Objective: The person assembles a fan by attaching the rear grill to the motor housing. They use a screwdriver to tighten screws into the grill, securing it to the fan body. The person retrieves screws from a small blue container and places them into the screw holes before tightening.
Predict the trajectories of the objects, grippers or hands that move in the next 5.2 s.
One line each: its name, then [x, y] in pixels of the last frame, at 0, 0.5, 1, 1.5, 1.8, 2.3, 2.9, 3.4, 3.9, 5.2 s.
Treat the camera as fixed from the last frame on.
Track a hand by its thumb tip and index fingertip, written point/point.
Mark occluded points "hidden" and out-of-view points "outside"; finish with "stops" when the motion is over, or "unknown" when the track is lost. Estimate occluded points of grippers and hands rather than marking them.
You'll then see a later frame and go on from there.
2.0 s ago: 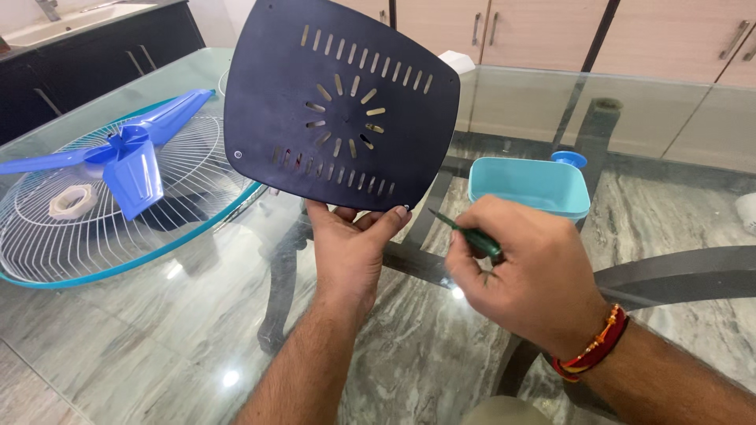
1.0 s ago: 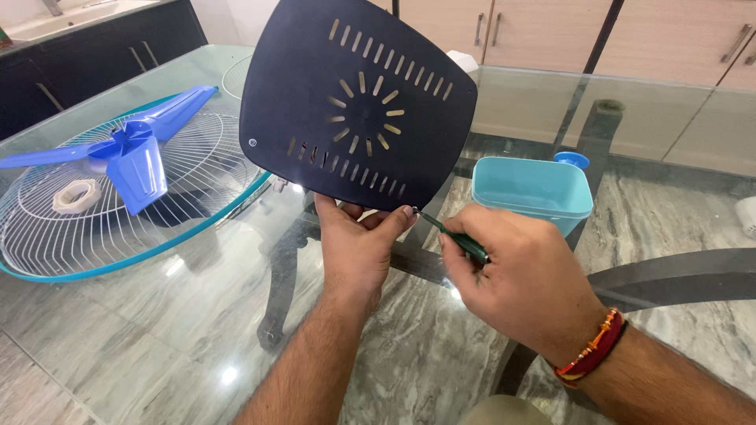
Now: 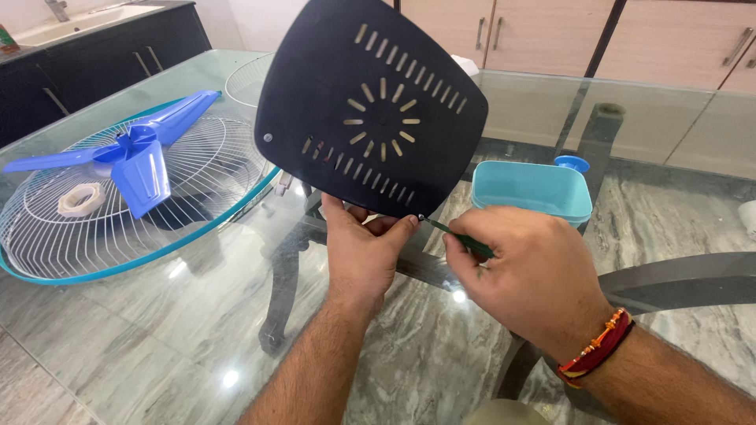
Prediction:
fan body with black slotted base: [371, 109] [374, 108] [372, 108] [372, 107] [369, 109] [368, 109] [367, 105] [357, 116] [367, 119] [366, 114]
left hand: [410, 218]/[350, 176] [412, 220]/[355, 178] [411, 220]/[351, 177] [411, 219]/[354, 177] [410, 219]/[351, 174] [409, 219]/[348, 178] [417, 218]/[359, 181] [408, 216]/[353, 188] [410, 207]/[371, 192] [420, 218]/[394, 192]
right hand: [451, 245]/[459, 241] [456, 235]/[472, 244] [453, 235]/[473, 239] [455, 244]/[471, 228] [455, 233]/[476, 246] [454, 240]/[481, 243] [462, 250]/[468, 233] [461, 232]/[458, 226] [458, 250]/[458, 230] [462, 248]/[468, 240]

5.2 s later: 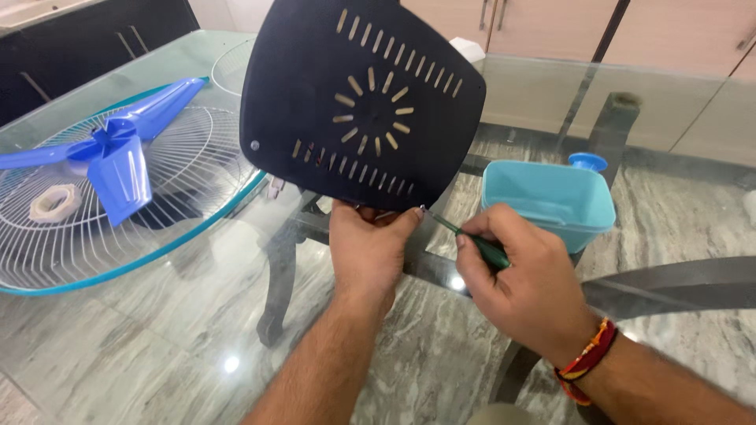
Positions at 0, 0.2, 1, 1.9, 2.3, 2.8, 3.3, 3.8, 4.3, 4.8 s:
fan body with black slotted base: [360, 102] [366, 100] [368, 100] [372, 96] [367, 96] [378, 97] [382, 96] [378, 95] [384, 96] [394, 101]
green-handled screwdriver: [475, 241] [481, 236] [479, 233] [479, 232] [483, 225] [477, 230] [482, 225] [487, 223] [482, 229] [477, 225]
left hand: [418, 211]/[391, 184] [419, 211]/[386, 182] [419, 205]/[382, 177] [411, 200]/[380, 177] [405, 195]/[383, 177] [410, 198]/[384, 170] [413, 197]/[384, 166] [413, 196]/[385, 169] [415, 195]/[390, 172] [419, 199]/[390, 168]
right hand: [463, 244]/[469, 235] [469, 231]/[470, 230] [465, 230]/[472, 224] [461, 232]/[476, 236] [468, 226]/[480, 224] [464, 234]/[476, 236] [472, 220]/[482, 234] [471, 227]/[477, 221] [462, 231]/[473, 230] [468, 218]/[477, 232]

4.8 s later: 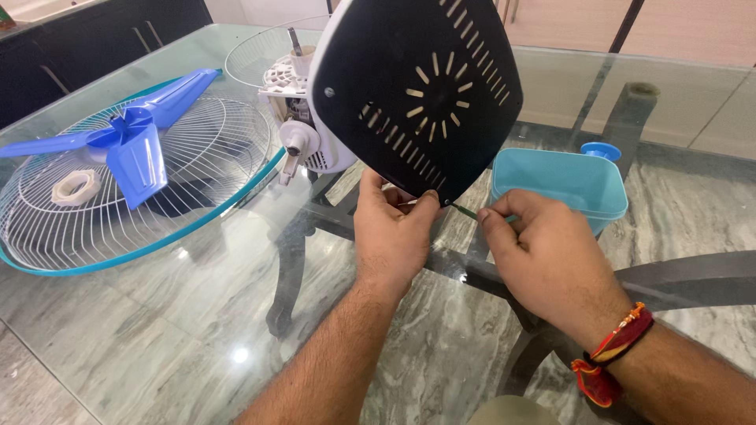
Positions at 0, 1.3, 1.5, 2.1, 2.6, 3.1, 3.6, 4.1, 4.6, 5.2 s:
fan body with black slotted base: [408, 92] [401, 89] [400, 85] [402, 86] [406, 90] [409, 91] [394, 86] [395, 117] [386, 133] [354, 127]
green-handled screwdriver: [488, 220] [487, 226] [498, 221] [495, 223] [494, 225] [492, 223] [500, 200] [522, 174] [512, 212] [484, 228]
left hand: [429, 193]/[401, 161] [429, 189]/[400, 158] [428, 189]/[401, 158] [428, 189]/[403, 159] [431, 193]/[406, 163] [432, 193]/[406, 160] [439, 207]/[396, 172] [398, 236]/[384, 189] [368, 185]/[347, 155] [339, 165]/[277, 137]
right hand: [479, 213]/[488, 227] [477, 229]/[479, 225] [484, 224]/[490, 221] [482, 224]/[488, 222] [480, 224]/[487, 227] [480, 221]/[485, 229] [511, 209]/[500, 187] [523, 189]/[510, 159] [485, 206]/[475, 180] [479, 238]/[474, 203]

